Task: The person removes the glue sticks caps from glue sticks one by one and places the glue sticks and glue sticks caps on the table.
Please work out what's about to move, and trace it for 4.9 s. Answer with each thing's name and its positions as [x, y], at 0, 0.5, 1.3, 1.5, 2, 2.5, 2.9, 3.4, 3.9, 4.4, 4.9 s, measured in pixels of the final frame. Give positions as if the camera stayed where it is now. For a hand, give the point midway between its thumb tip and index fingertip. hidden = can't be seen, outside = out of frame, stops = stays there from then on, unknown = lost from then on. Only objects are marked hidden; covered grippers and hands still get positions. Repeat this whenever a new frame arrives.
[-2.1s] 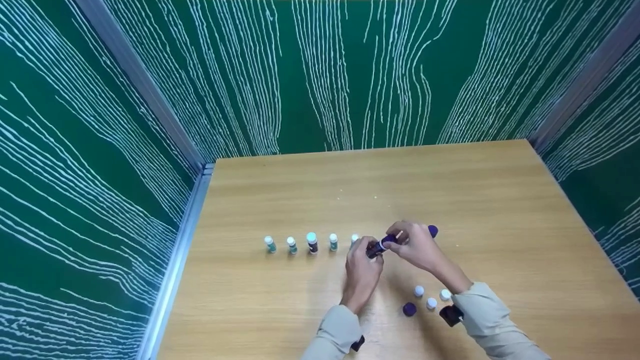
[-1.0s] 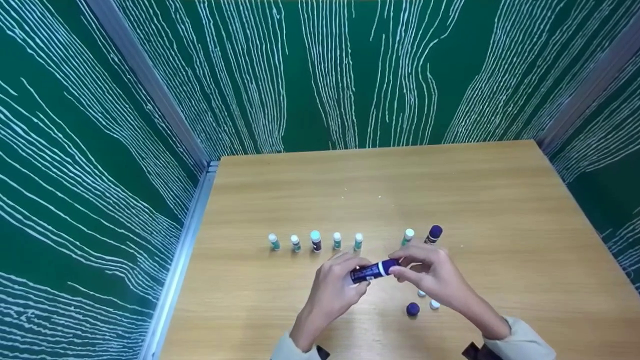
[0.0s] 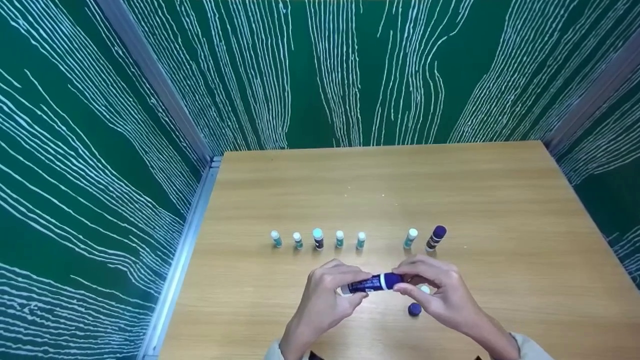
dark blue glue stick: [367, 284] [365, 285] [365, 288] [364, 288] [362, 288] [363, 288] [362, 287] [359, 281] [361, 273] [362, 264] [365, 255]
dark purple glue stick cap: [393, 280] [391, 279] [391, 283] [390, 284] [388, 286] [389, 284] [389, 284] [399, 277] [408, 273] [420, 272] [433, 267]
left hand: [382, 282] [381, 282] [379, 285] [380, 286] [380, 287] [381, 287] [380, 287] [373, 281] [376, 274] [377, 264] [380, 256]
right hand: [406, 279] [404, 279] [400, 283] [400, 283] [398, 285] [399, 284] [398, 284] [407, 277] [416, 275] [430, 275] [441, 265]

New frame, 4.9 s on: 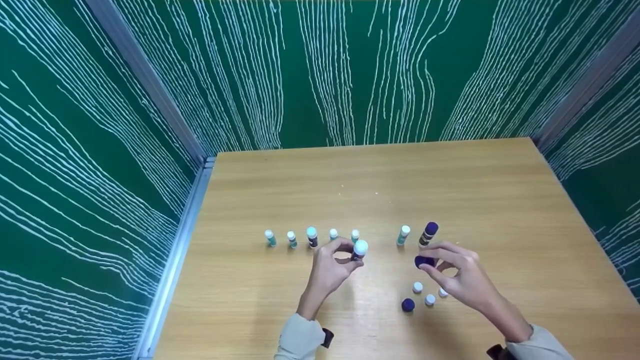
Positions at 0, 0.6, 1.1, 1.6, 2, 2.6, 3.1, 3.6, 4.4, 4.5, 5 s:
dark blue glue stick: [358, 252] [368, 244] [371, 236] [375, 238] stops
dark purple glue stick cap: [424, 262] [431, 265] [439, 270] [437, 275] [434, 278] stops
left hand: [373, 253] [383, 243] [387, 237] [390, 238] [390, 241] [391, 239] [388, 238] [389, 246] [410, 250] [412, 249] [412, 242]
right hand: [432, 260] [440, 263] [445, 267] [444, 272] [443, 273] [441, 276] [445, 274] [450, 267] [440, 249] [438, 247] [428, 236]

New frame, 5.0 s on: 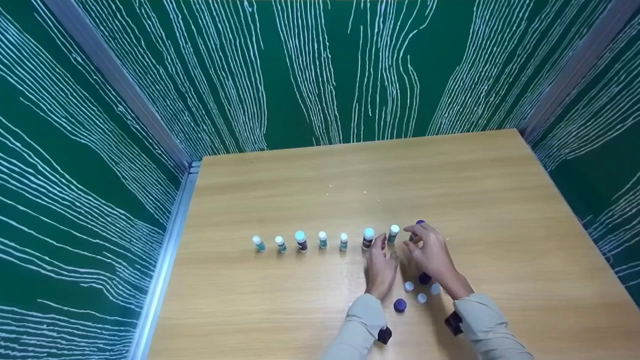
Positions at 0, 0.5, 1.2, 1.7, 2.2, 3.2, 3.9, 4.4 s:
teal glue stick: [392, 237] [391, 238] [391, 241] [395, 243] [393, 250] [378, 289] [376, 296] [372, 282]
white glue stick cap: [394, 229] [394, 230] [395, 234] [402, 233] [407, 241] [403, 289] [407, 295] [416, 287]
left hand: [402, 241] [404, 234] [406, 241] [410, 239] [411, 247] [399, 288] [396, 295] [391, 281]
right hand: [417, 235] [409, 229] [406, 232] [411, 230] [415, 239] [418, 290] [423, 297] [430, 291]

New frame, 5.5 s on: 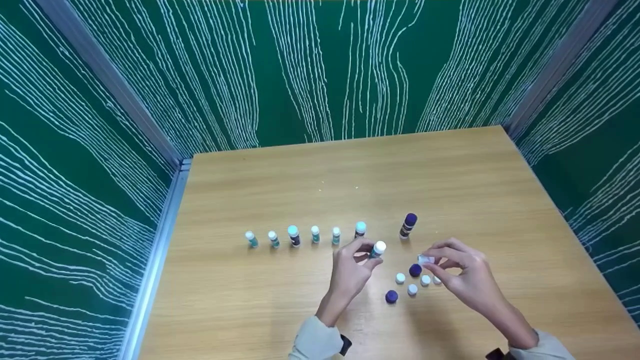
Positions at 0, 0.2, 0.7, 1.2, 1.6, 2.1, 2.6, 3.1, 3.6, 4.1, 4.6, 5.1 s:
teal glue stick: [375, 252] [378, 248] [384, 241] [384, 240] [385, 236] [381, 234] [385, 230] stops
white glue stick cap: [426, 260] [430, 259] [438, 258] [442, 260] [441, 263] [438, 264] stops
left hand: [393, 249] [396, 246] [401, 240] [399, 239] [399, 237] [395, 235] [399, 230] [400, 236] [413, 246] [417, 240] [420, 234] [424, 228]
right hand: [437, 260] [440, 258] [449, 255] [454, 256] [453, 257] [450, 259] [445, 260] [449, 258] [454, 247] [443, 230] [426, 217] [423, 218]

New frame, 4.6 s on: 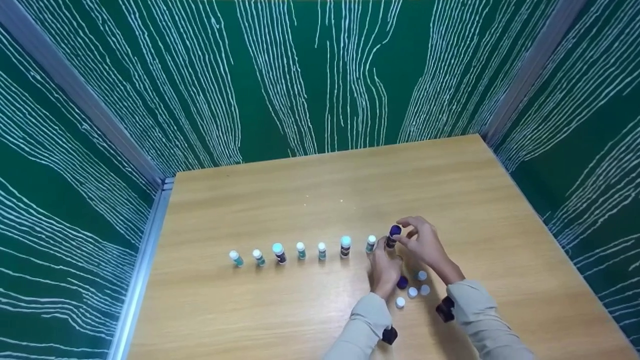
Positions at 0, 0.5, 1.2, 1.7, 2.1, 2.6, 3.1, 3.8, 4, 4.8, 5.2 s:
dark glue stick with red and yellow label: [391, 241] [393, 242] [396, 243] [392, 250] [376, 267] [360, 285] [349, 292] [339, 281] [340, 273] [349, 251] [358, 242]
dark purple glue stick cap: [395, 231] [398, 232] [408, 232] [412, 238] [401, 256] [385, 276] [380, 285] [378, 279] [376, 282] [371, 284] [368, 285]
left hand: [405, 245] [409, 239] [416, 238] [413, 243] [398, 259] [382, 277] [370, 286] [356, 277] [357, 270] [363, 249] [374, 240]
right hand: [409, 228] [406, 229] [415, 228] [419, 233] [406, 252] [393, 274] [388, 282] [385, 280] [384, 282] [378, 282] [377, 282]

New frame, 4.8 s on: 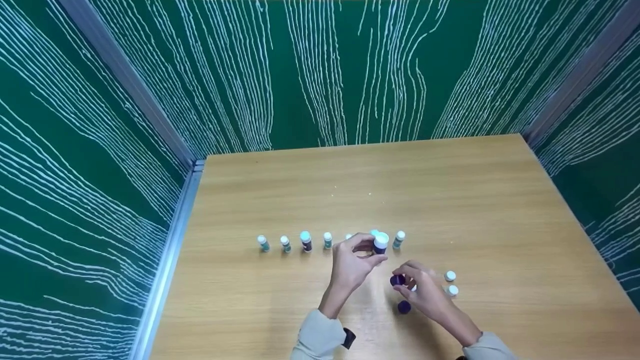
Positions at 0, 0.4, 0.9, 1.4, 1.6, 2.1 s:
dark glue stick with red and yellow label: [380, 246] [390, 238] [408, 233] [420, 235] stops
left hand: [396, 245] [407, 238] [426, 232] [436, 235] stops

